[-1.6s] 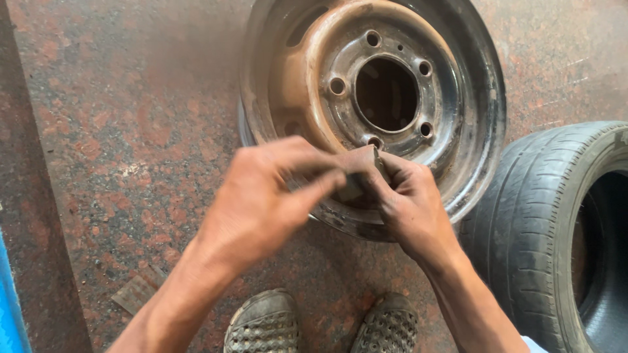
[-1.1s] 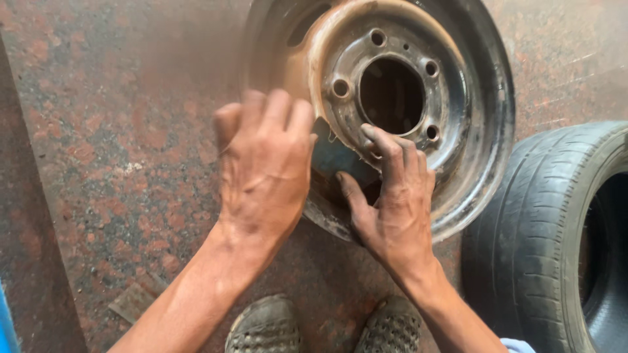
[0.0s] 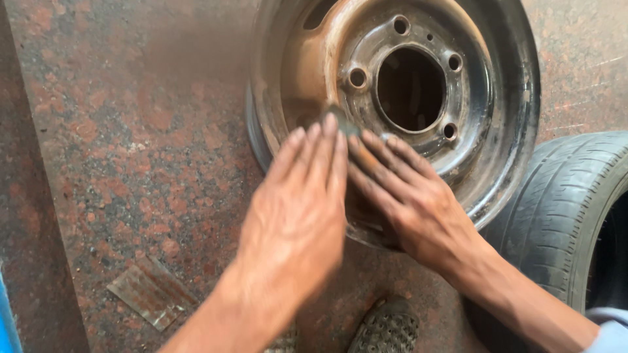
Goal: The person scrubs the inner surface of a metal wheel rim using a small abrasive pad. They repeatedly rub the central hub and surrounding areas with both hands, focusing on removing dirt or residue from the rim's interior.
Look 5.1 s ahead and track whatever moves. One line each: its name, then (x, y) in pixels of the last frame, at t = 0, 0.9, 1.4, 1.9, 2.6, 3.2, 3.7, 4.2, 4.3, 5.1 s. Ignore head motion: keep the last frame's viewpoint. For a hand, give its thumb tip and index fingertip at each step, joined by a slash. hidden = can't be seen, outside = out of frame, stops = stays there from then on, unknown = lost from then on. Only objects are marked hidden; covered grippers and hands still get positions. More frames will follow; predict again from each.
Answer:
small grey-green abrasive pad: (343, 142) (334, 149) (330, 76) (329, 85) (328, 73) (327, 81) (331, 85) (334, 36) (333, 93) (332, 51)
rusty metal wheel rim: (394, 98) (394, 98) (394, 98) (394, 98) (394, 98) (409, 100) (402, 91) (404, 88) (405, 99) (410, 92)
left hand: (333, 199)/(336, 137) (420, 242)/(336, 145) (426, 172)/(340, 92) (414, 142)/(327, 84) (369, 98)/(324, 46) (394, 118)/(316, 50) (346, 122)/(317, 49) (323, 81)/(310, 25) (335, 117)/(321, 55) (324, 105)/(310, 47)
right hand: (371, 201)/(349, 157) (362, 214)/(342, 158) (348, 176)/(333, 123) (340, 172)/(328, 110) (380, 160)/(382, 105) (415, 114)/(411, 74) (392, 84)/(406, 41) (389, 105)/(402, 60) (389, 90)/(403, 46) (384, 106)/(403, 64)

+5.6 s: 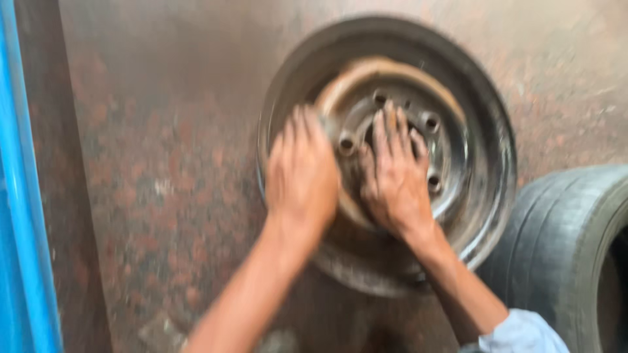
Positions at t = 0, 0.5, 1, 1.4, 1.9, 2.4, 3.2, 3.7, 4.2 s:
small grey-green abrasive pad: (317, 127) (331, 161) (323, 136) (326, 165) (321, 139) (323, 123) (324, 154) (328, 175) (312, 118)
rusty metal wheel rim: (389, 154) (393, 154) (388, 142) (390, 161) (389, 147) (392, 157) (393, 167) (393, 161) (381, 145)
left hand: (317, 146)/(307, 106) (322, 174)/(310, 124) (325, 181)/(311, 133) (324, 170)/(304, 117) (326, 173)/(307, 129) (322, 146)/(304, 108) (325, 165)/(308, 121) (326, 186)/(311, 142) (312, 162)/(302, 118)

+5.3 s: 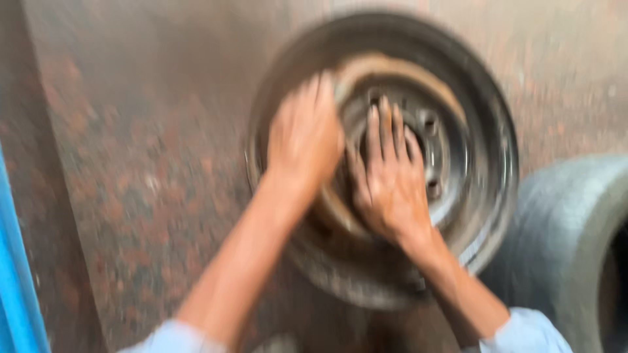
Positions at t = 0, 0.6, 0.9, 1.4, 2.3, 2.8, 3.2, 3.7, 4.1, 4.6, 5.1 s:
small grey-green abrasive pad: (329, 95) (338, 87) (330, 90) (325, 106) (324, 104) (340, 84) (330, 90) (331, 91) (337, 94) (326, 175) (322, 176)
left hand: (319, 112)/(321, 74) (335, 99)/(338, 74) (336, 96)/(339, 69) (330, 114)/(331, 83) (332, 116)/(331, 89) (336, 108)/(332, 71) (326, 124)/(322, 82) (326, 109)/(327, 76) (318, 119)/(321, 72) (321, 209)/(325, 159) (313, 194)/(306, 140)
right hand: (351, 160)/(377, 116) (354, 158)/(380, 114) (352, 159)/(380, 113) (355, 152)/(382, 105) (354, 153)/(383, 107) (354, 162)/(379, 113) stops

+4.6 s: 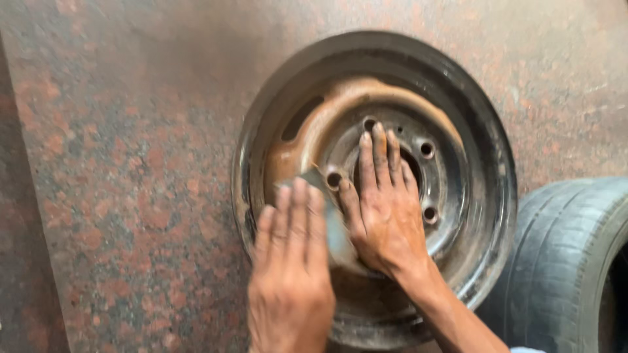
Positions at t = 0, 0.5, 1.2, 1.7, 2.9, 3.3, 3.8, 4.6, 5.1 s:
small grey-green abrasive pad: (316, 201) (311, 202) (295, 172) (308, 201) (285, 193) (296, 177) (290, 156) (293, 154) (291, 169)
rusty metal wheel rim: (377, 185) (380, 184) (379, 187) (387, 182) (382, 172) (381, 176) (381, 175) (383, 179) (382, 186)
left hand: (310, 237)/(314, 184) (302, 220)/(295, 164) (308, 211)/(291, 161) (310, 216)/(292, 162) (298, 220)/(290, 171) (301, 215)/(304, 168) (294, 187)/(296, 155) (300, 198)/(300, 160) (302, 205)/(296, 165)

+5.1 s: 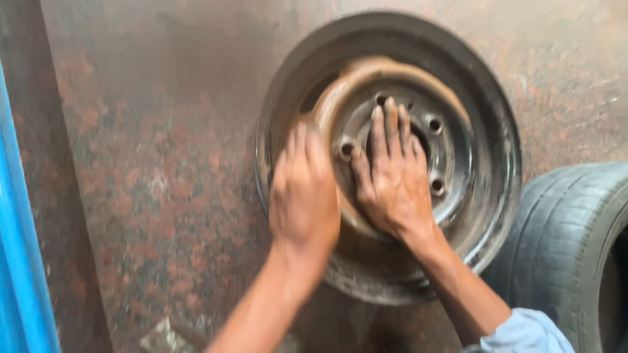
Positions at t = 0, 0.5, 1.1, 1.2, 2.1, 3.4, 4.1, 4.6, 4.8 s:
small grey-green abrasive pad: (307, 135) (321, 144) (311, 150) (310, 116) (304, 126) (306, 137) (304, 128) (308, 133) (308, 108)
rusty metal wheel rim: (389, 157) (394, 149) (392, 161) (392, 146) (393, 146) (398, 148) (397, 145) stops
left hand: (316, 169)/(312, 132) (322, 163)/(318, 113) (318, 168)/(318, 131) (316, 163)/(317, 127) (306, 155)/(306, 120) (297, 163)/(309, 118) (302, 155)/(318, 121) (299, 161)/(312, 119) (296, 148)/(308, 114)
right hand: (355, 154)/(381, 109) (357, 139)/(385, 94) (355, 148)/(382, 103) (355, 154)/(382, 112) (359, 153)/(385, 110) (362, 140)/(387, 95) (363, 141)/(389, 96) (365, 143)/(390, 98) (364, 146)/(388, 104)

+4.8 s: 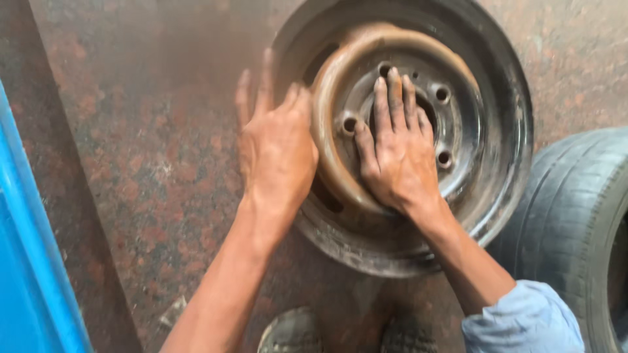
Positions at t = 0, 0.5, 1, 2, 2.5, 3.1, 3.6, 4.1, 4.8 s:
small grey-green abrasive pad: (299, 98) (304, 128) (298, 121) (309, 146) (284, 111) (310, 123) (326, 128) (320, 94) hidden
rusty metal wheel rim: (396, 128) (396, 135) (391, 141) (402, 137) (375, 120) (396, 112) (404, 96) (404, 101) (397, 101)
left hand: (289, 139)/(300, 104) (306, 156)/(314, 116) (296, 154)/(301, 114) (319, 173)/(311, 127) (287, 136)/(294, 102) (332, 149)/(315, 105) (337, 155)/(328, 106) (334, 131)/(327, 81) (307, 143)/(344, 113)
right hand: (358, 134)/(382, 89) (359, 130)/(385, 82) (356, 141)/(380, 92) (360, 134)/(385, 86) (361, 138)/(370, 99) (384, 127)/(391, 142) (386, 112)/(390, 128) (391, 125)/(392, 137) (393, 120)/(392, 142)

